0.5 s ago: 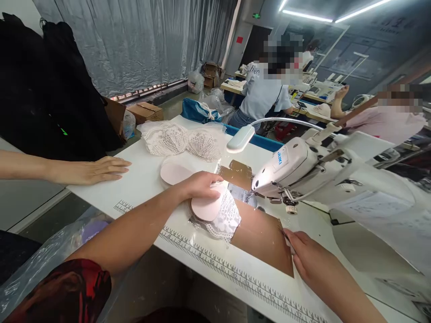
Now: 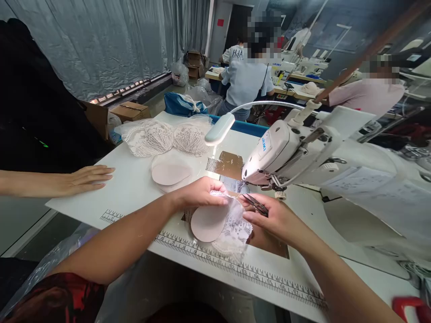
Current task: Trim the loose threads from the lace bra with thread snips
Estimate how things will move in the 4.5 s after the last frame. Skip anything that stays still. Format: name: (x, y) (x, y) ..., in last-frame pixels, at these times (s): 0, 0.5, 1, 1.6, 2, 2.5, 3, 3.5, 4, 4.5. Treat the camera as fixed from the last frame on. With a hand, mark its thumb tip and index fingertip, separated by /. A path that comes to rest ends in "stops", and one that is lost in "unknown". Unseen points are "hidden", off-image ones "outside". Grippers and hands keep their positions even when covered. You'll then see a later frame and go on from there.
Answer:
white lace bra cup piece: (220, 228) (221, 226) (221, 230) (222, 230) (225, 232) (226, 237) (226, 241) (231, 243) (241, 249) (240, 259)
dark metal thread snips: (255, 205) (251, 200) (239, 202) (236, 201) (239, 202) (234, 205) (242, 209) (245, 211) (258, 222) (246, 218)
left hand: (231, 202)/(223, 202) (233, 203)/(233, 206) (235, 207)/(232, 210) (237, 209)/(226, 215) (230, 209)/(226, 211) (238, 214)/(216, 212) (227, 221)/(228, 219) (226, 212)/(236, 201) (219, 217)/(218, 212) (236, 217)/(229, 217)
right hand: (243, 211)/(239, 200) (253, 199)/(240, 198) (238, 209)/(233, 206) (236, 206)/(232, 208) (240, 207)/(235, 205) (235, 210)/(229, 211) (233, 212)/(228, 207) (230, 214)/(230, 218) (240, 219)/(234, 221) (240, 216)/(232, 214)

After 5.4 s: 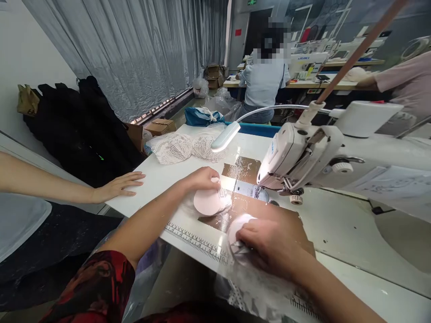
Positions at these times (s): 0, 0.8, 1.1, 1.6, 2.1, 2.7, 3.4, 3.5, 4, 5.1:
white lace bra cup piece: (251, 260) (282, 280) stops
white lace bra cup piece: (211, 202) (220, 231) (219, 233) (221, 233) (228, 231) (229, 229) (227, 228) (226, 226) (226, 229) (228, 235)
dark metal thread snips: hidden (264, 208) (256, 205) (245, 209) (261, 206) (260, 210) (256, 201) (257, 203) (245, 206) (257, 211)
left hand: (223, 186)/(219, 185) (248, 211)/(241, 213) (245, 211)/(244, 214) (247, 212)/(244, 215) (232, 218)/(238, 214) (240, 212)/(240, 207) (246, 210)/(244, 212) (245, 208)/(246, 211) (248, 210)/(245, 214) (240, 219)/(252, 213)
right hand: (244, 245)/(242, 249) (250, 209)/(245, 208) (259, 207)/(249, 204) (248, 209)/(246, 214) (252, 207)/(251, 212) (248, 206)/(250, 216) (258, 203)/(250, 199) (260, 204)/(252, 201) (249, 209)/(246, 210) (247, 210)/(241, 206)

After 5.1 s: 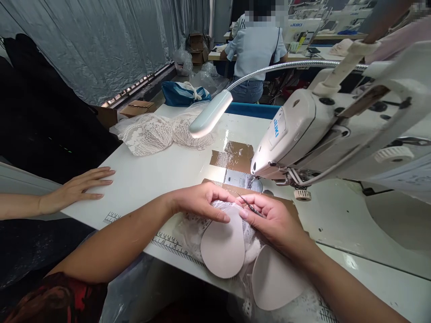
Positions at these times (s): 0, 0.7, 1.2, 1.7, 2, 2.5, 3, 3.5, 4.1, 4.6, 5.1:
white lace bra cup piece: (218, 242) (223, 228) (223, 226) (222, 228) (224, 228) (235, 228) (242, 228) (235, 221) (234, 217) (230, 215) (231, 212)
dark metal thread snips: (252, 208) (257, 205) (268, 206) (260, 208) (251, 205) (260, 211) (264, 207) (259, 209) (257, 208) stops
left hand: (232, 221)/(245, 210) (215, 166)/(223, 179) (217, 185)/(225, 183) (222, 200)/(232, 184) (226, 200)/(236, 184) (237, 201)/(233, 198) (240, 226)/(243, 210) (243, 207)/(247, 197) (238, 207)/(251, 190) (234, 203)/(245, 196) (244, 214)/(251, 196)
right hand: (240, 208)/(233, 202) (247, 205)/(244, 203) (253, 205)/(251, 198) (246, 205)/(248, 209) (246, 207)/(258, 219) (258, 216)/(267, 223) (258, 210)/(263, 213) (261, 210)/(251, 204) (259, 208)/(251, 200) (263, 209)/(251, 202) (266, 210)/(249, 195)

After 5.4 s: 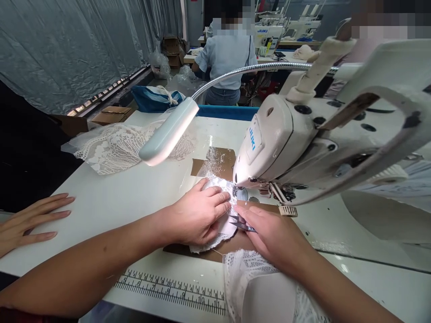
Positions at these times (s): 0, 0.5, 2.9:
white lace bra cup piece: (213, 220) (211, 212) (121, 150)
left hand: (223, 222)/(232, 209) (220, 221)/(233, 211) (126, 175)/(133, 172)

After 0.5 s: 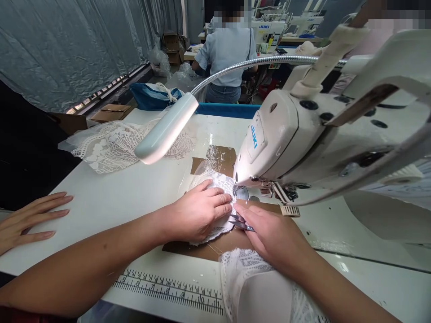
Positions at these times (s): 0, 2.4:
white lace bra cup piece: (211, 211) (119, 148)
left hand: (220, 221)/(233, 210) (124, 174)/(132, 171)

